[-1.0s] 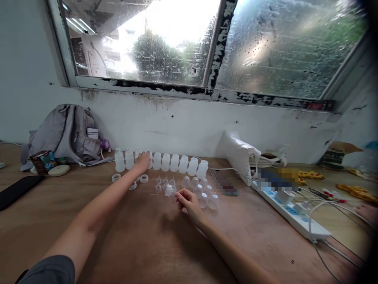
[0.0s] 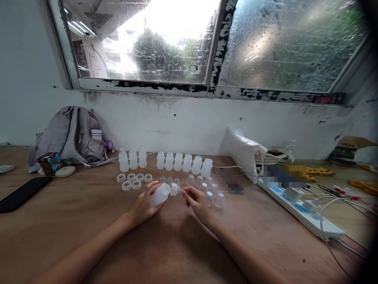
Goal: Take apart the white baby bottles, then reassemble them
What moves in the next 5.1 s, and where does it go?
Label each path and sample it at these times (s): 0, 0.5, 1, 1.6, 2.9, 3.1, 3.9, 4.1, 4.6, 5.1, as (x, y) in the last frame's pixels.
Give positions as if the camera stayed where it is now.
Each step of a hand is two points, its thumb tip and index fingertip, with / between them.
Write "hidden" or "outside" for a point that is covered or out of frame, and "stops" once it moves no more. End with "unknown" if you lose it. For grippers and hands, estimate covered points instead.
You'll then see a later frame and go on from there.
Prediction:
white baby bottle body: (159, 196) (159, 202) (158, 207) (159, 209) (166, 222) (167, 221) (160, 203) stops
white collar with clear nipple: (175, 189) (172, 197) (173, 202) (173, 205) (178, 203) (178, 204) (173, 198) stops
clear bottle cap: (209, 198) (209, 198) (209, 198) (209, 198) (209, 198) (209, 198) (208, 199) (197, 189) (179, 192) (178, 196)
left hand: (162, 204)/(160, 184) (157, 209)/(164, 193) (158, 213)/(166, 198) (159, 216)/(168, 200) (169, 208)/(178, 215) (171, 212)/(178, 214) (164, 210)/(165, 192) (163, 208)/(164, 191) (163, 206)/(164, 190) (163, 209)/(166, 191)
right hand: (183, 192)/(181, 195) (183, 196)/(180, 197) (181, 197)/(187, 209) (179, 200)/(186, 209) (179, 203)/(173, 197) (180, 203)/(173, 197) (206, 192)/(210, 192) (201, 188)/(201, 185) (188, 195)/(186, 189) (186, 198)/(182, 189)

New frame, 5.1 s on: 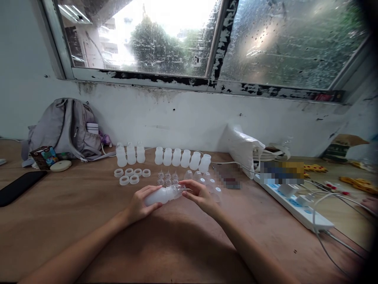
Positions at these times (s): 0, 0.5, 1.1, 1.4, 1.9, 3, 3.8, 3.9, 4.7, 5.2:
white baby bottle body: (156, 197) (157, 203) (164, 197) (172, 205) (156, 155) (143, 155) (150, 155) stops
white collar with clear nipple: (169, 192) (170, 197) (175, 187) (176, 188) (151, 144) (144, 145) (150, 147) stops
clear bottle cap: (177, 191) (175, 196) (180, 184) (177, 184) (149, 140) (144, 140) (150, 144) stops
white screw collar ring: (134, 180) (134, 180) (134, 180) (134, 180) (134, 180) (134, 180) (135, 180) (135, 180) (157, 184) (168, 192)
clear silicone nipple: (176, 182) (176, 182) (176, 182) (176, 182) (176, 182) (176, 182) (176, 182) (176, 182) (183, 183) (173, 192)
left hand: (161, 204)/(164, 186) (160, 209)/(163, 192) (165, 200)/(166, 189) (179, 195)/(180, 181) (156, 147)/(151, 141) (156, 145)/(151, 142) (143, 175)/(143, 169) (140, 179)/(140, 171) (158, 179)/(161, 180) (171, 194)/(168, 188)
right hand: (184, 193)/(180, 184) (180, 198)/(178, 191) (184, 188)/(183, 176) (182, 189)/(183, 175) (184, 184)/(183, 179) (179, 196)/(176, 189) (180, 191)/(177, 182) (179, 188)/(177, 177) (182, 185)/(182, 180) (175, 201)/(171, 189)

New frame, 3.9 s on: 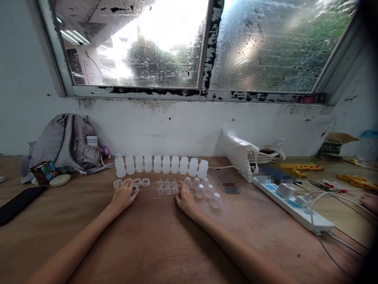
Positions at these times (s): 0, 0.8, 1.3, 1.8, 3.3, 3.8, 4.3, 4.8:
white screw collar ring: (134, 189) (155, 193) (166, 200) (168, 200) (168, 207) (168, 206) (164, 202) (166, 197)
clear silicone nipple: (175, 190) (181, 190) (171, 200) (169, 199) (168, 207) (169, 206) (166, 201) (170, 197)
left hand: (138, 188)/(138, 180) (156, 188)/(160, 188) (169, 202)/(167, 196) (168, 202)/(168, 195) (171, 213)/(170, 198) (171, 216)/(172, 199) (167, 208)/(167, 195) (168, 202)/(166, 189)
right hand: (178, 196)/(176, 185) (180, 193)/(180, 188) (173, 210)/(169, 198) (173, 200)/(173, 197) (170, 206)/(170, 204) (169, 202)/(171, 203) (172, 197)/(169, 198) (175, 194)/(177, 200)

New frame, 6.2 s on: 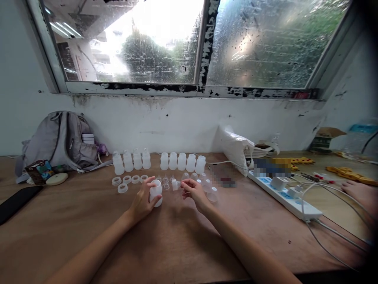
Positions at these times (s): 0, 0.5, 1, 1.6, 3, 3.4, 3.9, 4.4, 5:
white baby bottle body: (156, 194) (158, 194) (160, 199) (160, 203) (164, 198) (168, 201) (173, 200) (164, 170) (171, 194)
white screw collar ring: (175, 185) (173, 186) (170, 192) (171, 197) (167, 188) (167, 185) (167, 183) (162, 158) (168, 182)
clear silicone nipple: (179, 185) (177, 185) (174, 190) (175, 194) (169, 185) (167, 178) (165, 177) (162, 154) (168, 178)
left hand: (158, 195)/(157, 187) (159, 200)/(160, 183) (160, 205)/(164, 190) (162, 209)/(166, 192) (169, 204)/(164, 189) (164, 195)/(164, 190) (169, 176)/(168, 178) (166, 156)/(164, 154) (169, 182)/(171, 178)
right hand: (182, 183)/(182, 184) (181, 185)/(180, 184) (177, 188)/(176, 188) (177, 190)/(185, 200) (167, 199)/(167, 188) (172, 194)/(168, 186) (175, 190)/(169, 185) (180, 185)/(177, 181) (197, 182)/(198, 180)

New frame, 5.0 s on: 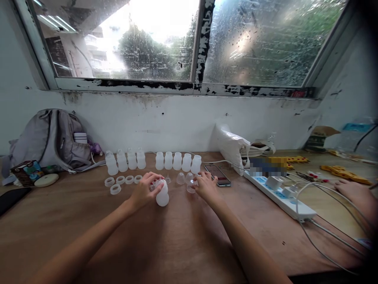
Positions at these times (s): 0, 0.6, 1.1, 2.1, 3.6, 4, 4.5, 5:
white baby bottle body: (162, 196) (163, 195) (160, 197) (166, 206) (166, 203) (150, 184) (149, 160) (149, 161)
white screw collar ring: (161, 184) (168, 186) (170, 191) (176, 198) (173, 192) (153, 168) (148, 151) (148, 152)
clear silicone nipple: (161, 179) (172, 180) (175, 187) (180, 195) hidden (154, 162) (152, 157) (150, 153)
clear bottle cap: (191, 186) (181, 175) (176, 186) (180, 195) (176, 189) (154, 163) (148, 147) (148, 148)
left hand: (162, 183)/(164, 179) (171, 201)/(168, 189) (168, 203)/(164, 192) (172, 213)/(167, 199) (175, 204)/(174, 189) (156, 174)/(155, 164) (152, 154)/(149, 146) (151, 156)/(150, 147)
right hand: (192, 182)/(193, 180) (190, 172)/(185, 171) (180, 179)/(181, 183) (179, 185)/(179, 193) (173, 185)/(169, 180) (183, 178)/(178, 176) (176, 185)/(172, 186) (173, 187)/(170, 188)

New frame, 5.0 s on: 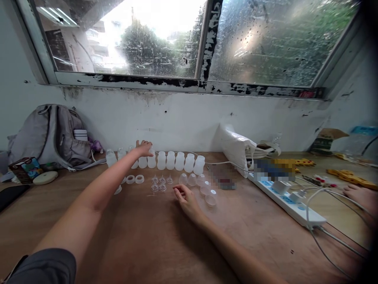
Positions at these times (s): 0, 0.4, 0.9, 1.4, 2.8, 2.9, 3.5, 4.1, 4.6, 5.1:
white screw collar ring: (118, 189) (114, 190) (110, 192) (160, 196) (163, 212) (163, 212) (167, 219) (165, 202) (165, 203) (157, 196)
clear silicone nipple: (162, 187) (162, 187) (162, 187) (165, 191) (166, 209) (166, 210) (168, 217) (166, 201) (163, 198) (161, 196)
left hand: (153, 155)/(152, 146) (146, 172)/(147, 167) (122, 191)/(121, 183) (159, 190)/(163, 187) (168, 220)/(169, 205) (168, 221)/(169, 205) (171, 228)/(172, 212) (163, 209)/(166, 196) (169, 216)/(170, 200) (162, 199)/(160, 189)
right hand: (176, 190)/(173, 190) (172, 195)/(169, 195) (164, 189)/(163, 186) (168, 196)/(164, 190) (162, 213)/(157, 204) (163, 214)/(156, 205) (166, 221)/(157, 212) (164, 201)/(167, 199) (166, 203)/(166, 200) (165, 196)/(165, 199)

